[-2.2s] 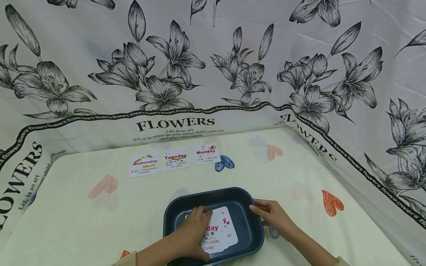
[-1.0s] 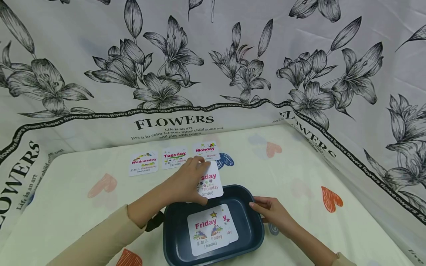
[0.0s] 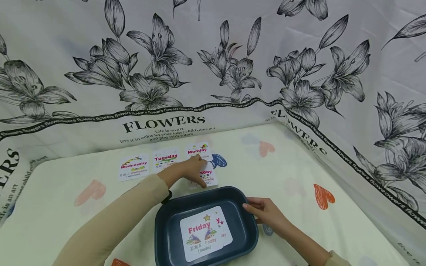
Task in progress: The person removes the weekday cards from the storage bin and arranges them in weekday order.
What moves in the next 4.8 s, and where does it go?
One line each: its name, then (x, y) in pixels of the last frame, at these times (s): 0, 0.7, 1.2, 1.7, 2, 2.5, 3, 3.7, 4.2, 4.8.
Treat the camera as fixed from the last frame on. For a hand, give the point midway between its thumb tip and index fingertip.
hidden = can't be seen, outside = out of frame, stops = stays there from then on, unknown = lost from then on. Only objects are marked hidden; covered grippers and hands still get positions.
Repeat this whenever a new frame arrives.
left hand: (203, 175) (206, 176) (205, 168) (199, 165) (191, 175) (196, 205) (195, 235) (198, 240) (198, 240) (201, 230)

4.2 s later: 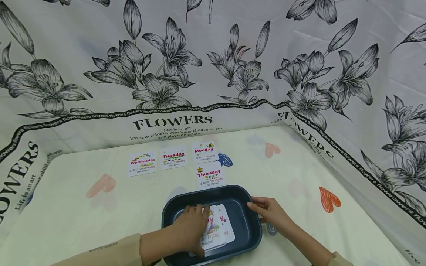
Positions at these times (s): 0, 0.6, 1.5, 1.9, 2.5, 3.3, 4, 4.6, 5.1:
Friday card: (205, 230) (207, 222) (177, 177) (172, 174) (176, 181) stops
left hand: (203, 235) (206, 226) (172, 180) (166, 174) (173, 184) (173, 183) (179, 177) (204, 185) (213, 200)

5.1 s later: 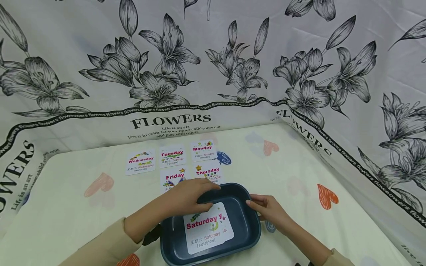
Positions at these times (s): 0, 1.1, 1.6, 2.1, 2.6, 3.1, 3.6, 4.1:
Saturday card: (203, 230) (203, 230) (205, 230) (206, 230) (206, 230) (206, 230) (206, 234) (211, 236)
left hand: (212, 199) (212, 228) (211, 229) (214, 230) (216, 231) (216, 232) (212, 234) (216, 236)

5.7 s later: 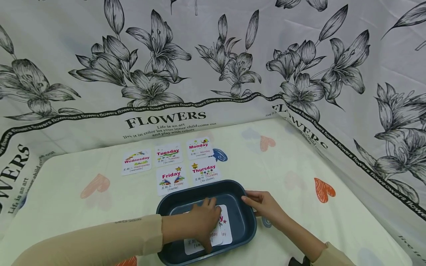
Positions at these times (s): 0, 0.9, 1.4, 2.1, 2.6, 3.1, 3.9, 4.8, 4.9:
Saturday card: (202, 230) (191, 201) (147, 185) (133, 188) (136, 190) (137, 189) (137, 188) (134, 190) (134, 190)
left hand: (210, 234) (201, 205) (156, 187) (138, 190) (143, 195) (145, 193) (143, 192) (153, 174) (156, 173)

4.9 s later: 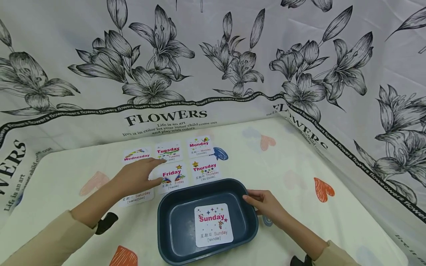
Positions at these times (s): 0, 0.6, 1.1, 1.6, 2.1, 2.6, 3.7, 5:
Sunday card: (214, 225) (214, 225) (214, 225) (214, 225) (214, 225) (214, 226) (217, 225) (147, 213)
left hand: (158, 172) (181, 177) (208, 200) (210, 219) (213, 226) (214, 228) (221, 229) (154, 215)

